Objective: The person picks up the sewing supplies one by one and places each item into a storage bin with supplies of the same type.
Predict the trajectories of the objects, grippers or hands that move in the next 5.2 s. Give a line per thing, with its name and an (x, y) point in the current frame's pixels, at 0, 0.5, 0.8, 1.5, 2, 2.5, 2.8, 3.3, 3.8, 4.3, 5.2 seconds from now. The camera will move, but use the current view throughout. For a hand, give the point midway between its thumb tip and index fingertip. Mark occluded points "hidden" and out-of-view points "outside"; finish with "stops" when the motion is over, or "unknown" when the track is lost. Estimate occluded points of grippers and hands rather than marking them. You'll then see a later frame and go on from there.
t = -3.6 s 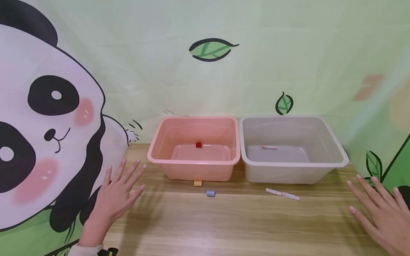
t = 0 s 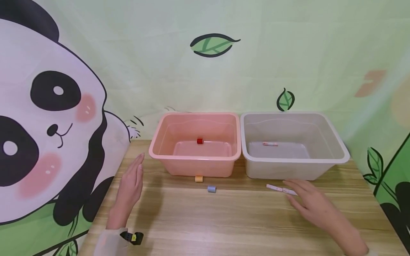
left hand: (146, 157) (151, 153) (152, 150) (154, 147) stops
right hand: (276, 184) (268, 182) (263, 184) (252, 183) (247, 183) (241, 184) (240, 184) (234, 184) (229, 183) (225, 182) (219, 181)

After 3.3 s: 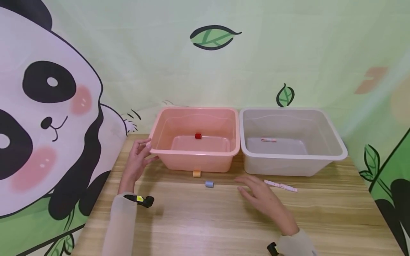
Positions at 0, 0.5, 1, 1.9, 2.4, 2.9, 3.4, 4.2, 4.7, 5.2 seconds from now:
right hand: (231, 179) (227, 179) (223, 177) (217, 177) (215, 177) (214, 175) (212, 176) (209, 178) stops

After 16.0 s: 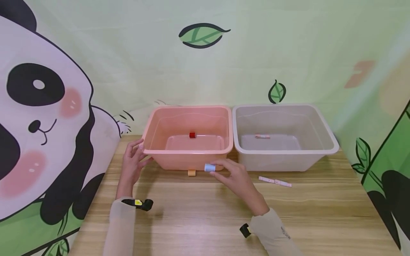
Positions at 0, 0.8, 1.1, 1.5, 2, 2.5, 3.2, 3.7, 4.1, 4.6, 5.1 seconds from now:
light blue thread spool: (209, 168) (209, 163) (209, 160) (209, 155) (209, 151) (209, 146) (207, 143) (205, 138) (205, 133) (207, 126) (207, 113)
right hand: (208, 166) (208, 161) (208, 158) (208, 153) (207, 150) (207, 146) (205, 143) (204, 138) (204, 134) (206, 127) (205, 116)

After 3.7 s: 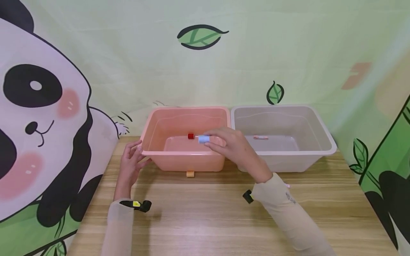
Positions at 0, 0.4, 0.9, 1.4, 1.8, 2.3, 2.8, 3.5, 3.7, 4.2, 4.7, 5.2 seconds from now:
light blue thread spool: (204, 139) (204, 134) (206, 127) (205, 115) (208, 108) (205, 103) (202, 104) (204, 107) (206, 106) (207, 110) stops
right hand: (203, 140) (203, 136) (204, 128) (204, 118) (206, 111) (203, 107) (201, 108) (203, 109) (204, 109) (204, 112) stops

